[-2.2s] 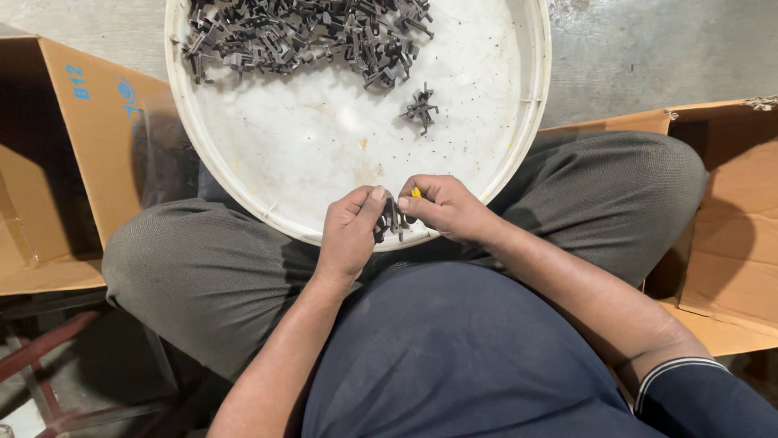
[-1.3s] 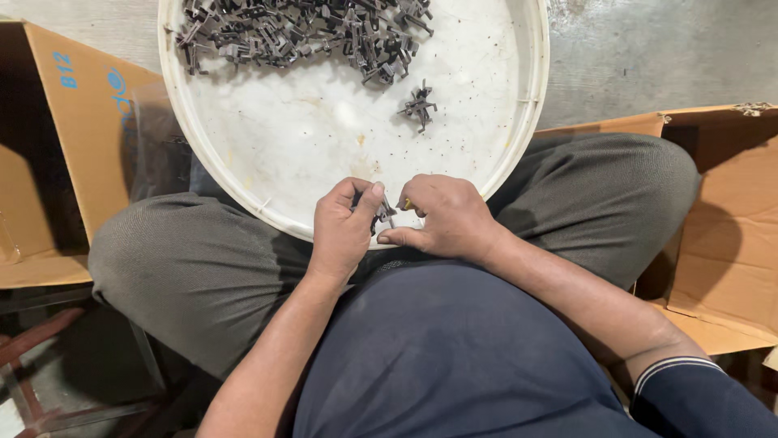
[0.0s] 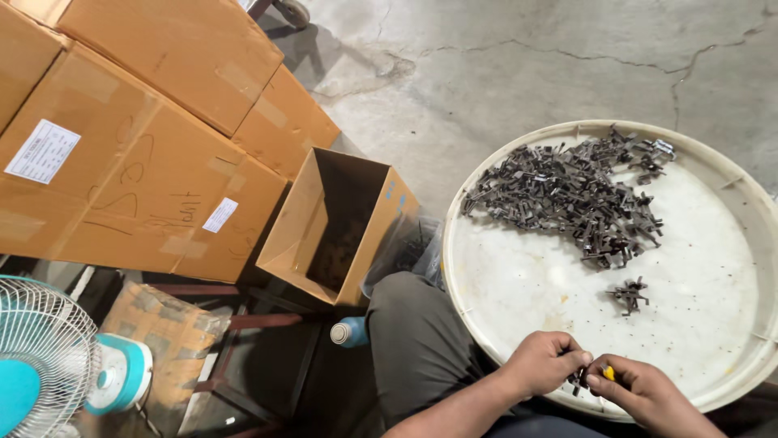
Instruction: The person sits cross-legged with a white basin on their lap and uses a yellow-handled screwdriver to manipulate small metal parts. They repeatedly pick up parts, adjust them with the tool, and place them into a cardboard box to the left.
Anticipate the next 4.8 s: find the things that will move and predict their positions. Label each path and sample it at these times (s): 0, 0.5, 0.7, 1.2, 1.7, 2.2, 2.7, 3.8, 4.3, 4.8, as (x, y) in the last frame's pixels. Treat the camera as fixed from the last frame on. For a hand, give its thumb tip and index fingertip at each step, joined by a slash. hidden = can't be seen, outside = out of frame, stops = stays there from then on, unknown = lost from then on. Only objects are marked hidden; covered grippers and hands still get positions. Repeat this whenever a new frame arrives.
yellow-handled screwdriver: (609, 374) (645, 416) (634, 416) (637, 430) (671, 423) (664, 420) (663, 428) hidden (713, 335) hidden
handful of small dark parts: (579, 377) (588, 409) (591, 410) (596, 417) (609, 419) (621, 417) (622, 421) (581, 397) (586, 370) (569, 385)
small dark clip part: hidden hidden hidden hidden hidden hidden hidden (682, 346) (675, 328) (605, 386)
left hand: (584, 361)/(578, 367) (595, 378)/(599, 386) (604, 385)/(608, 393) (607, 388)/(609, 397) (615, 400)/(626, 401) (617, 425)/(637, 422) (615, 430)/(634, 426) (569, 350)/(587, 354) (604, 351)/(595, 339) (595, 358)/(592, 369)
right hand: (589, 381)/(600, 387) (605, 436)/(633, 409) outside/(640, 430) outside (632, 427)/(643, 409) (626, 427)/(669, 430) (625, 426)/outside (626, 406)/(633, 374) (685, 333)/(707, 339) (619, 401)/(614, 390)

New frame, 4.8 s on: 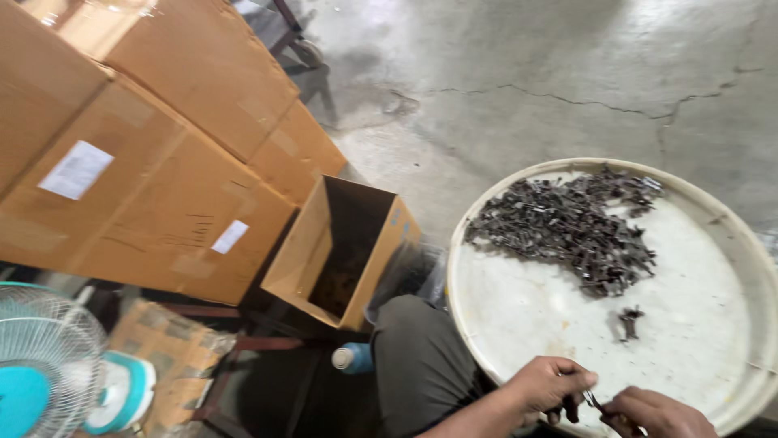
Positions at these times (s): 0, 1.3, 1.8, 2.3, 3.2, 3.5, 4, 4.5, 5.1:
yellow-handled screwdriver: hidden outside outside (660, 435) (658, 431) (662, 435) outside outside outside
handful of small dark parts: (562, 402) (591, 419) (587, 416) (586, 416) (583, 414) hidden hidden hidden (599, 420)
small dark clip part: (596, 403) (632, 429) (630, 428) (629, 425) (630, 420) (624, 414) (618, 406) (629, 414) (646, 426)
left hand: (586, 375)/(584, 387) (615, 426)/(617, 421) (616, 427)/(616, 422) (614, 418)/(615, 429) (611, 418)/(609, 426) (613, 412)/(618, 405) (613, 395)/(609, 407) (600, 426)/(605, 424) (625, 419)/(623, 423)
right hand: (610, 420)/(605, 410) outside outside (627, 434)/outside (618, 421)/(659, 434) (627, 398)/(659, 411) (615, 408)/(648, 428) outside (640, 433)/outside

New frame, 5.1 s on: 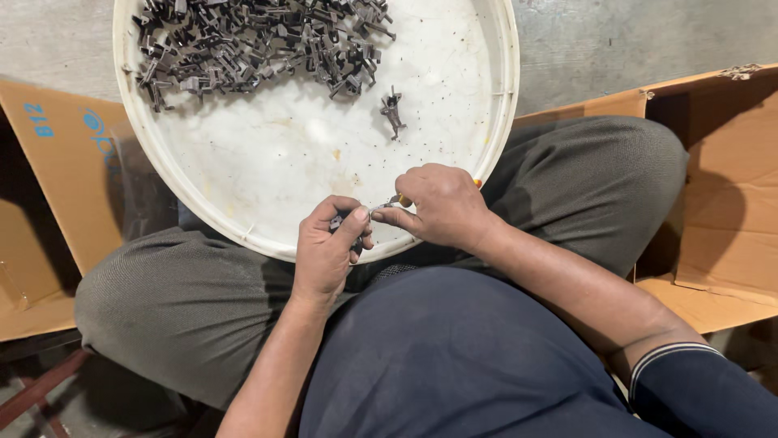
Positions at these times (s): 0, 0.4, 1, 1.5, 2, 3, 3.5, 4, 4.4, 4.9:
yellow-handled screwdriver: (402, 198) (401, 203) (402, 200) (401, 200) (408, 195) (393, 203) (392, 209) (399, 196) (404, 179) (395, 192)
handful of small dark parts: (344, 227) (341, 227) (341, 228) (341, 229) (349, 235) (343, 229) (342, 230) (346, 231) (360, 230) (358, 235)
small dark clip part: (376, 211) (374, 209) (377, 210) (375, 211) (372, 210) (377, 223) (377, 221) (369, 213) (386, 207) (381, 226)
left hand: (362, 210)/(364, 213) (363, 212)/(364, 214) (369, 215)/(368, 218) (370, 216)/(368, 218) (351, 205)/(359, 213) (366, 208)/(369, 224) (366, 207)/(369, 223) (352, 202)/(362, 214) (379, 213)/(385, 218) (370, 210)/(377, 219)
right hand: (377, 215)/(410, 203) (377, 216)/(412, 206) (377, 215)/(411, 202) (376, 216)/(410, 204) (384, 216)/(388, 204) (382, 225)/(400, 206) (381, 226)/(401, 209) (381, 222)/(390, 208) (386, 197)/(384, 199) (384, 216)/(380, 191)

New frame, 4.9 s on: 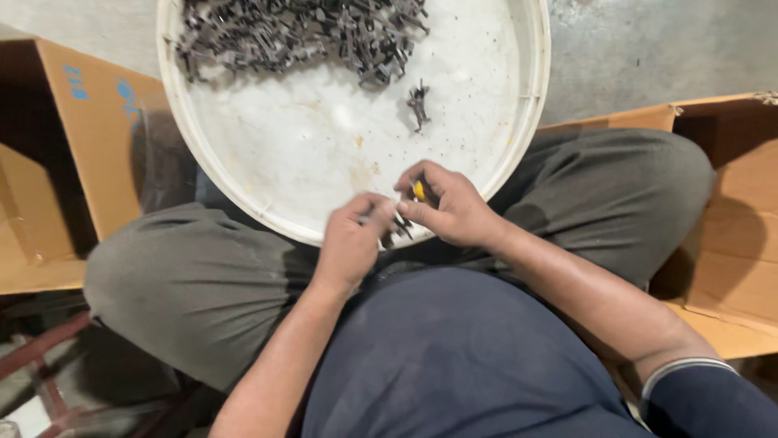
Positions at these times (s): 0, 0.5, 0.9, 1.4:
yellow-handled screwdriver: (418, 190) (411, 214) stops
right hand: (404, 212)/(403, 187) (391, 248)/(415, 214) stops

